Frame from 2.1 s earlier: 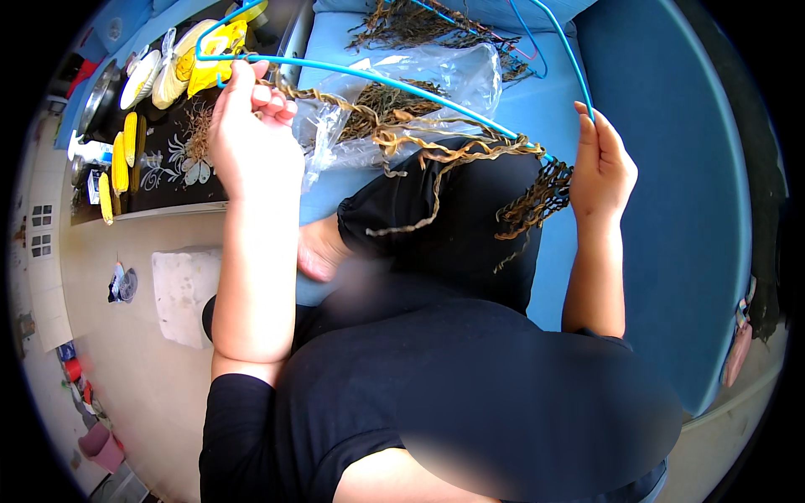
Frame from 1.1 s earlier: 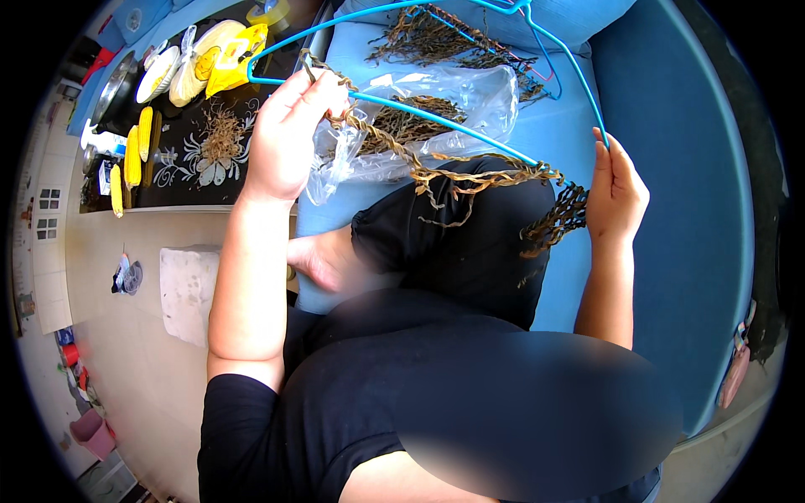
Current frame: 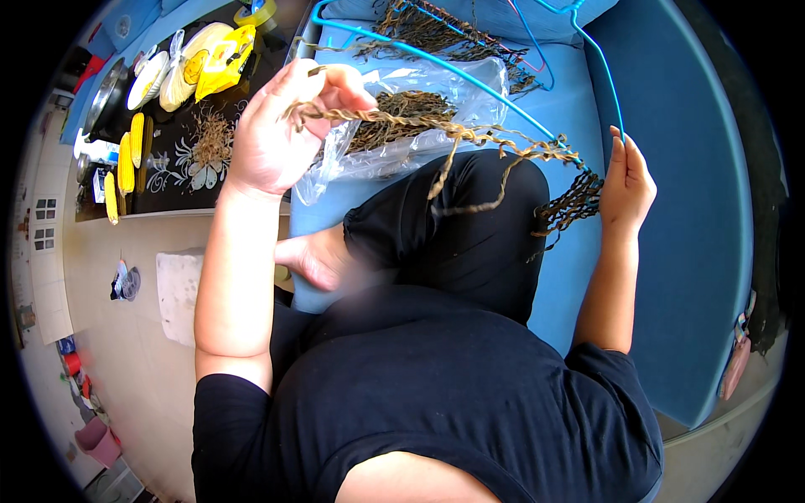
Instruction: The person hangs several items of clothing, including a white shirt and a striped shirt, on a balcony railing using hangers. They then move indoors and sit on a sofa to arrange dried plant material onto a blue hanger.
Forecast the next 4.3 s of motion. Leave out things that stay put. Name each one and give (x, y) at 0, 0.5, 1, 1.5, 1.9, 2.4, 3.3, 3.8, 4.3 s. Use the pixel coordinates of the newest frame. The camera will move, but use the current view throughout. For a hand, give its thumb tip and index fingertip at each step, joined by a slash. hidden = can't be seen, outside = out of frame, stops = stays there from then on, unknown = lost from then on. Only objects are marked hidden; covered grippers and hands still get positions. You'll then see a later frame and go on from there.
blue clothes hanger: (453, 68) (527, 72) (543, 56) (503, 58) (475, 54) (460, 56) (369, 98) (379, 106) (399, 82)
long bunch of dried brown strands: (377, 118) (289, 93) (389, 115) hidden hidden hidden hidden hidden hidden
small bunch of dried brown strands: (522, 153) (512, 130) (535, 117) (521, 116) (508, 113) (496, 115) (422, 150) (373, 156) (348, 166)
cluster of dark dried strands: (570, 204) (578, 198) (593, 198) (581, 198) (573, 200) (567, 204) (518, 216) (519, 217) (524, 209)
left hand: (299, 56)/(315, 90) (217, 33)/(236, 79) (400, 121)/(387, 112) (379, 107)/(363, 104) (369, 138)/(340, 134) (393, 119)/(386, 152) (421, 129)/(406, 123) (359, 122)/(372, 120) (326, 157)/(340, 118)
right hand: (615, 141)/(616, 130) (627, 145)/(627, 141) (652, 148)/(649, 140) (636, 142)/(633, 133) (629, 141)/(625, 131) (625, 140)/(622, 130) (564, 130)/(563, 115) (558, 124)/(562, 114) (573, 124)/(573, 117)

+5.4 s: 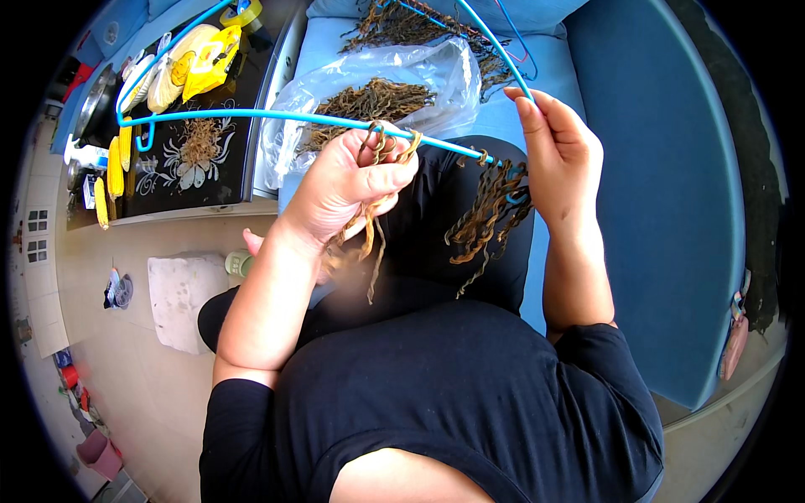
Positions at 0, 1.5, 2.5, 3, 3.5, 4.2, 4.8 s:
blue clothes hanger: (324, 121) (326, 86) (333, 99) (384, 61) (360, 50) (354, 66) (386, 46)
small bunch of dried brown strands: (374, 195) (390, 161) (371, 153) (369, 91) (366, 77) (396, 115) (378, 119)
cluster of dark dried strands: (491, 214) (458, 187) (477, 201) (497, 191) (462, 175) (440, 173) (451, 141)
left hand: (407, 171)/(402, 160) (440, 151)/(426, 136) (409, 142)/(405, 151) (401, 85)/(390, 78) (401, 69)/(403, 69) (422, 104)/(422, 103) (367, 116)/(373, 80)
right hand: (516, 103)/(516, 93) (495, 94)/(496, 87) (504, 91)/(503, 84) (530, 93)/(521, 87) (487, 88)/(484, 87) (463, 89)/(458, 90) (488, 71)/(479, 70)

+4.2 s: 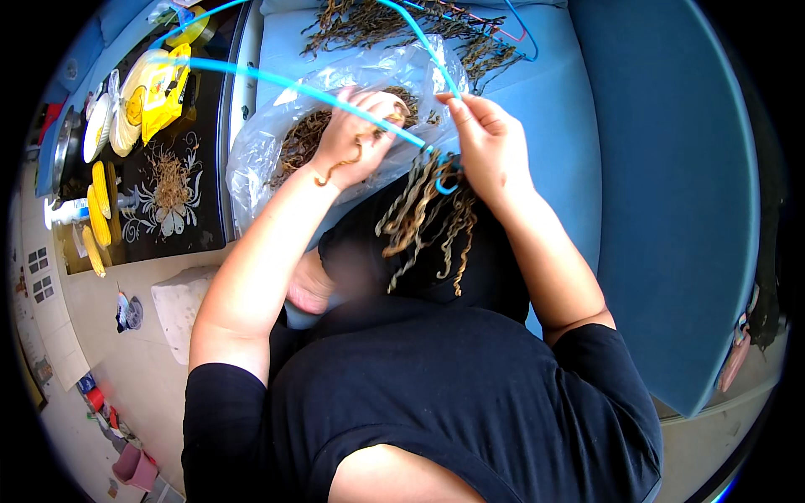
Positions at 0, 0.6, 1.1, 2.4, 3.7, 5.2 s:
blue clothes hanger: (308, 92) (337, 73) (297, 104) (216, 242) (171, 327) (168, 257)
small bunch of dried brown strands: (371, 132) (352, 138) (352, 138) hidden hidden hidden
cluster of dark dried strands: (428, 211) (436, 191) (431, 241) (375, 312) (292, 346) (271, 265)
twisted dried brown strand: hidden hidden hidden (348, 269) (266, 305) (230, 347)
left hand: (400, 119)/(400, 115) (337, 141)/(337, 96) (353, 174)/(325, 158) (345, 264)/(335, 244) (276, 314)/(265, 301) (210, 347)/(217, 320)
right hand: (448, 103)/(443, 100) (480, 93)/(468, 87) (498, 143)/(476, 126) (364, 218)/(340, 208) (218, 294)/(220, 286) (224, 188)/(214, 205)

